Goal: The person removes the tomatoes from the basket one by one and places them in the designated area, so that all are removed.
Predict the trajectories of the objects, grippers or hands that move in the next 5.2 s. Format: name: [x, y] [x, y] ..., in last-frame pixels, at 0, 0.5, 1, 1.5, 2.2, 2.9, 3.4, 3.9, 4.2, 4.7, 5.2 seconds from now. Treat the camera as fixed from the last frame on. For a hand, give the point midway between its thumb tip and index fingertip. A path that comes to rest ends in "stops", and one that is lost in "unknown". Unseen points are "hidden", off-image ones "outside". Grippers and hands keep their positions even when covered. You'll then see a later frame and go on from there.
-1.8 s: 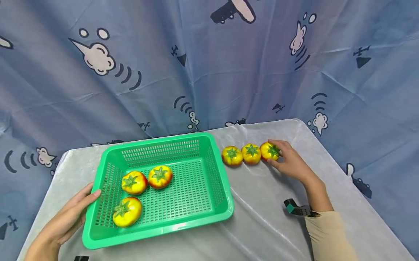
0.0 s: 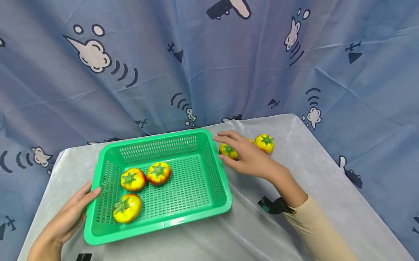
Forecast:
right hand: [223, 148] [206, 148] [190, 154] [175, 161] [161, 170] [160, 175] [161, 179] [161, 174] [163, 175] [163, 174] [163, 171]

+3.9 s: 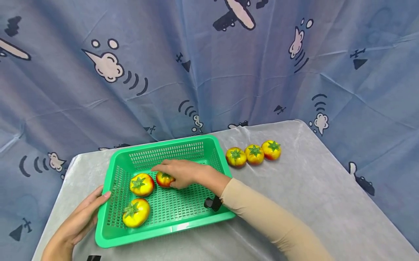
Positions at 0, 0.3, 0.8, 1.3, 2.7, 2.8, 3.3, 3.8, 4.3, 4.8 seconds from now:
yellow-red tomato: [166, 179] [166, 178] [166, 177] [169, 173] [206, 161] [209, 160] [230, 156] [240, 162] [243, 166] [241, 173]
right hand: [169, 178] [171, 179] [171, 178] [171, 175] [209, 162] [212, 161] [233, 156] [245, 163] [245, 167] [244, 173]

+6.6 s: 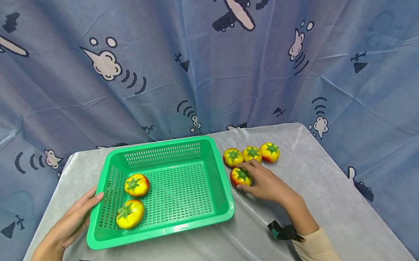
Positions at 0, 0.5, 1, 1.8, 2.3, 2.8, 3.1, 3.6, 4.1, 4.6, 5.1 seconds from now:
right hand: [244, 176] [246, 172] [245, 168] [211, 171] [191, 175] [175, 176] [166, 178] [151, 182] [146, 187] [142, 186] [141, 186]

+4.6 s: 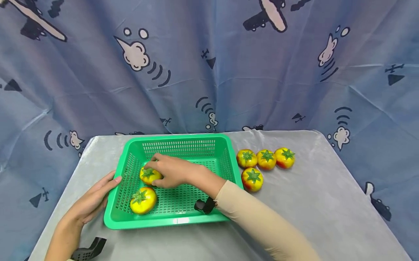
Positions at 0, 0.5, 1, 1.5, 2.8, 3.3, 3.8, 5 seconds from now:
yellow-red tomato: [151, 175] [150, 175] [150, 175] [151, 174] [153, 173] [163, 167] [175, 166] [212, 167]
right hand: [157, 176] [155, 176] [154, 176] [155, 176] [157, 173] [166, 168] [179, 168] [216, 169]

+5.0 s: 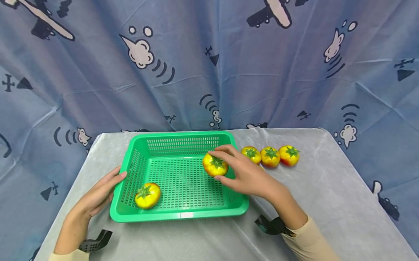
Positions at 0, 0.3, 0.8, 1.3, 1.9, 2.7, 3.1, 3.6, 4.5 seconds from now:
yellow-red tomato: [215, 164] [224, 163] [242, 164] [260, 168] [273, 167] [277, 171] [278, 173] [276, 175] [276, 175]
right hand: [219, 165] [228, 164] [247, 164] [265, 168] [277, 168] [280, 170] [281, 172] stops

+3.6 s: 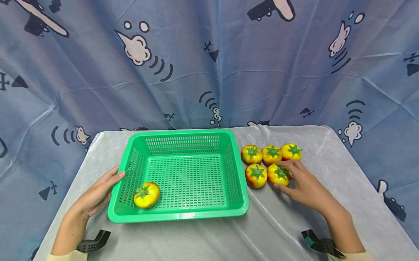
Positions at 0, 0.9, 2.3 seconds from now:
right hand: [281, 175] [281, 174] [258, 170]

